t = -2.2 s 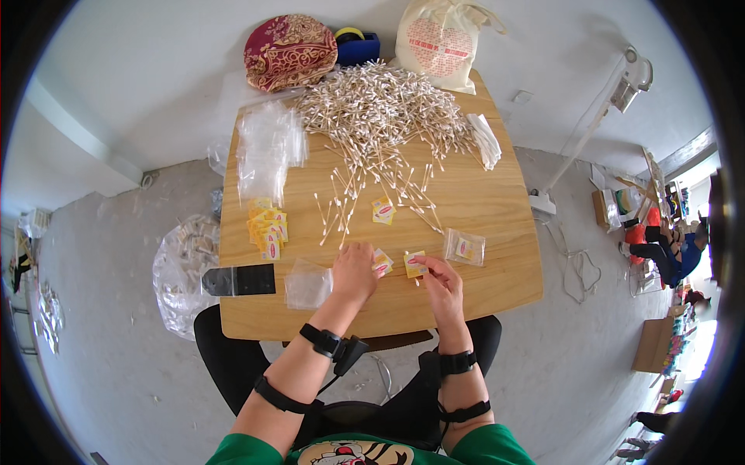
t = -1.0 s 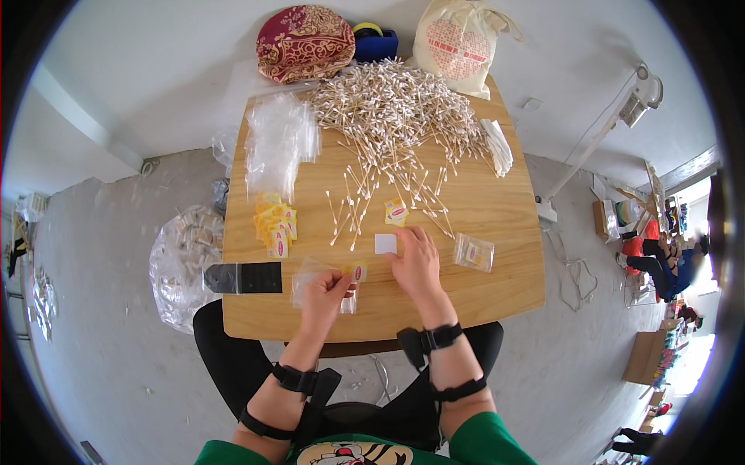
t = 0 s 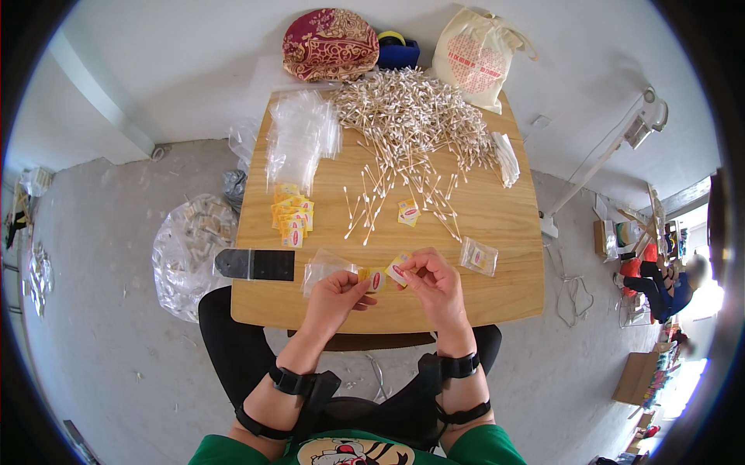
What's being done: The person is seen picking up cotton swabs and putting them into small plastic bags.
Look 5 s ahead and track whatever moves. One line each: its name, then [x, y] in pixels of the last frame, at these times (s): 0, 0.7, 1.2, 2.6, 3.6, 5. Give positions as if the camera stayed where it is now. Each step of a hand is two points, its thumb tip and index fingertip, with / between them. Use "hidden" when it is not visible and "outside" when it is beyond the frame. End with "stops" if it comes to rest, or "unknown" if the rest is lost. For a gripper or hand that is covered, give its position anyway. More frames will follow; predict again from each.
yellow label card: [372, 279] [356, 280] [278, 238] hidden hidden hidden
yellow label card: [375, 279] [359, 279] [279, 238] hidden hidden hidden
yellow label card with white back: [398, 270] [365, 278] [279, 238] hidden hidden hidden
yellow label card: [409, 213] [409, 213] [408, 214] [400, 228] [395, 230] hidden
left hand: [366, 280]/[368, 283] [346, 284]/[348, 285] [288, 243]/[274, 232] [389, 258]/[393, 239] [383, 259]/[386, 223] [349, 273]/[347, 256]
right hand: [407, 276]/[407, 266] [371, 281]/[365, 267] [409, 221]/[423, 211] [400, 235]/[414, 225] [404, 246]/[402, 220] [393, 264]/[395, 266]

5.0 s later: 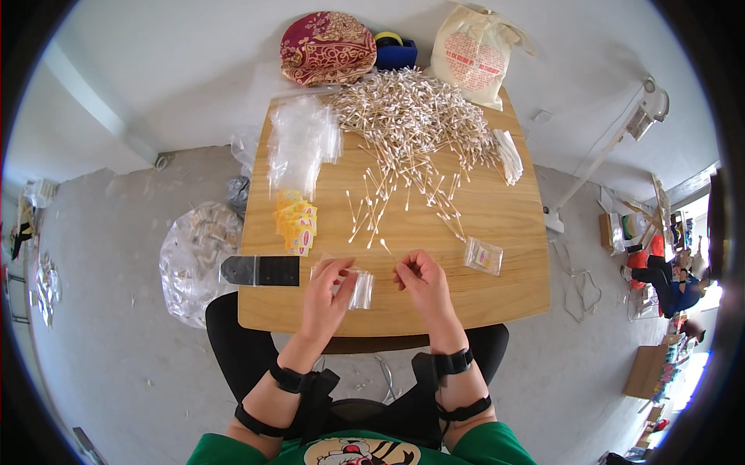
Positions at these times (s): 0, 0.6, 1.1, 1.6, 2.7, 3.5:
small zip bag with label: [483, 256] [483, 256] [484, 256] [461, 270] [375, 342] [377, 326]
left hand: [354, 277]/[352, 260] [350, 334]/[354, 338] [355, 337]/[345, 317] [395, 358]/[389, 356] [378, 338]/[371, 331] [365, 310]/[370, 309]
right hand: [398, 267]/[401, 268] [402, 354]/[403, 356] [484, 266]/[493, 252] [453, 280]/[461, 271] [381, 343]/[382, 342] [392, 324]/[379, 319]

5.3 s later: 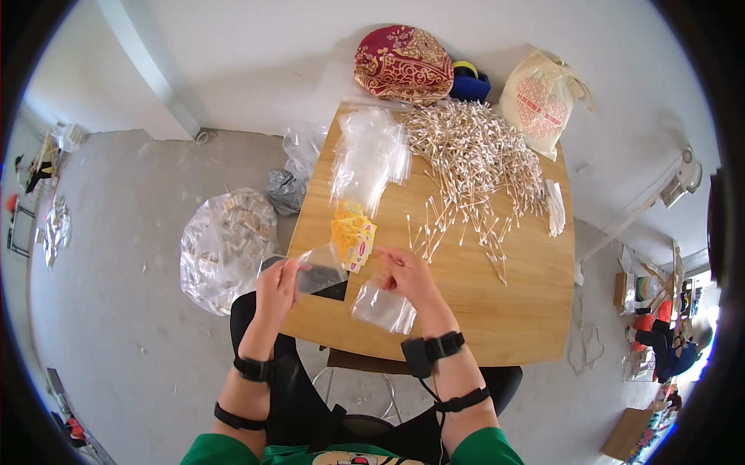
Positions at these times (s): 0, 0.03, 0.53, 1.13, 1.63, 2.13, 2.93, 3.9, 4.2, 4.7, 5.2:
small zip bag with label: [317, 267] [322, 264] [351, 169] hidden hidden hidden hidden hidden hidden hidden hidden
small stack of clear zip bags: [384, 306] [384, 306] [378, 304] [392, 309] [391, 299] [364, 185] hidden hidden hidden hidden hidden
large pile of clear plastic bags: [369, 156] [369, 156] [369, 156] [369, 156] [369, 156] [376, 152] [378, 141] [374, 131] stops
pile of cotton swabs: [473, 153] [473, 153] [473, 153] [473, 153] [473, 153] [473, 153] [473, 153] [478, 154] [475, 155] [461, 185] [464, 219]
left hand: [295, 256]/[306, 267] [301, 250]/[310, 262] [354, 172]/[341, 164] [367, 284]/[362, 249] [371, 288]/[370, 277] [353, 185]/[351, 152] [381, 154]/[376, 121] [462, 148]/[459, 119] [484, 135]/[473, 111] [489, 170]/[481, 147] [489, 209]/[489, 184]
right hand: [385, 257]/[377, 252] [388, 259]/[381, 253] [387, 313]/[405, 291] [405, 319]/[414, 313] [411, 312]/[420, 304] [426, 311]/[430, 310] [419, 317]/[421, 315] [536, 204]/[544, 190] [515, 156]/[526, 140] [501, 197]/[517, 179] [535, 219]/[553, 207]

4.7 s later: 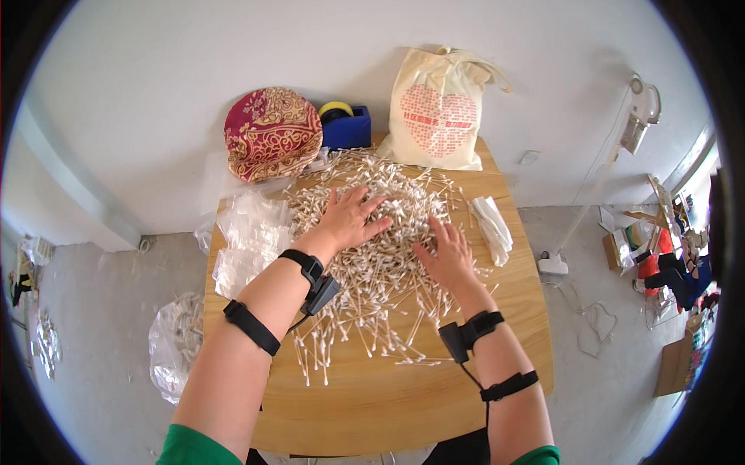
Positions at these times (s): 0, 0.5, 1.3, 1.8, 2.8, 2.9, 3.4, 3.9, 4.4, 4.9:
pile of cotton swabs: [375, 244] [386, 282] [380, 285] stops
folded white cloth: [492, 229] [492, 229] [478, 189] [443, 212] [454, 207] stops
small filled clear packet: hidden hidden [318, 156] [318, 156] [318, 156] [318, 156] [328, 145] [338, 135] [334, 170] [351, 152]
left hand: [389, 225]/[380, 196] [397, 275]/[395, 241] [371, 163]/[362, 147] [383, 188]/[381, 177] [373, 170]/[371, 162] [366, 163]/[359, 154] [326, 165]/[333, 150] [329, 130]/[332, 127] [326, 168]/[329, 167] [341, 139]/[342, 139]
right hand: [416, 249]/[434, 218] [467, 258]/[489, 232] [489, 207]/[480, 190] [468, 223]/[450, 214] [469, 217]/[455, 206] [473, 216]/[460, 203] stops

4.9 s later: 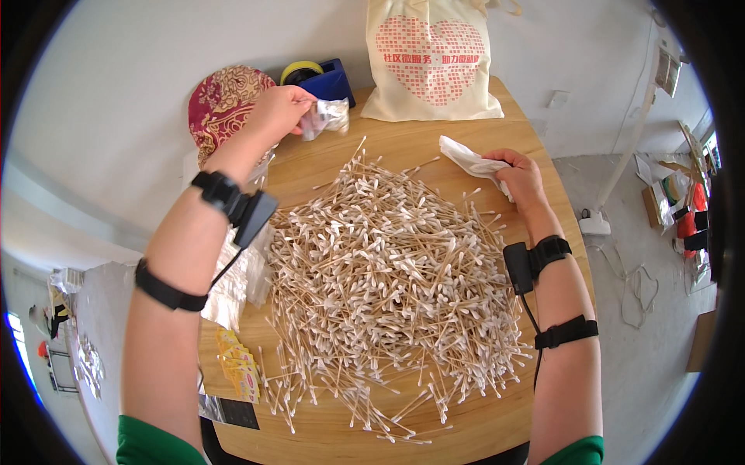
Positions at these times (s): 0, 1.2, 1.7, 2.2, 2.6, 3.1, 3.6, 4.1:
pile of cotton swabs: [390, 282] [390, 282] [390, 282] [404, 289] [403, 291] [381, 289] [381, 295] [388, 300]
folded white cloth: [474, 163] [476, 162] [476, 160] [461, 142] stops
small filled clear packet: [327, 116] [355, 124] stops
left hand: [310, 104]/[314, 103] [267, 161]/[267, 162] [295, 162]/[295, 159] [388, 176]/[398, 172] [407, 204]/[421, 198] [305, 308]/[330, 283] [318, 426]/[313, 406] [303, 415]/[286, 394]
right hand: [500, 174]/[486, 158] [501, 172]/[488, 159] [503, 172]/[490, 157] [490, 160]/[480, 142] [483, 198]/[479, 182] [436, 180]/[432, 167] [498, 318]/[519, 272] [388, 439]/[373, 426]

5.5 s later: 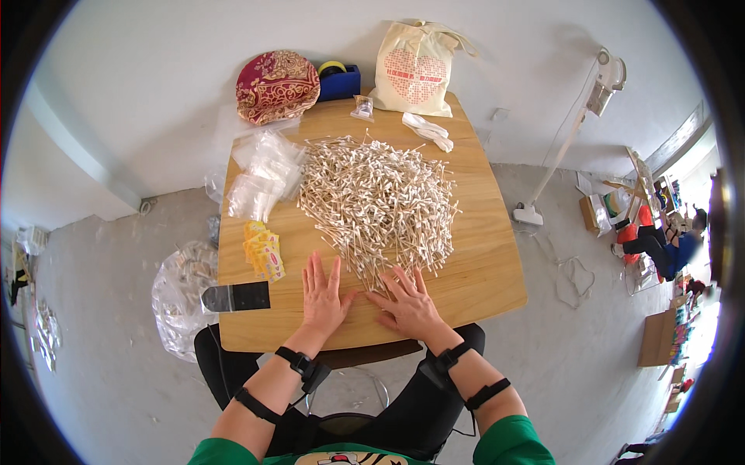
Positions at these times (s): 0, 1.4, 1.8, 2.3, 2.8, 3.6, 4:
large pile of clear plastic bags: [264, 173] [264, 173] [264, 173] [264, 173] [266, 173] [287, 167] [291, 167]
left hand: [354, 290]/[337, 255] [341, 176]/[326, 161] [331, 145]/[315, 135] [337, 144]/[327, 137] [256, 203]/[240, 163] [274, 160]/[248, 148] [266, 141]/[259, 139]
right hand: [384, 313]/[375, 290] [389, 277]/[389, 256] [391, 278]/[391, 259] [392, 276]/[392, 258] [398, 272]/[398, 257] unknown

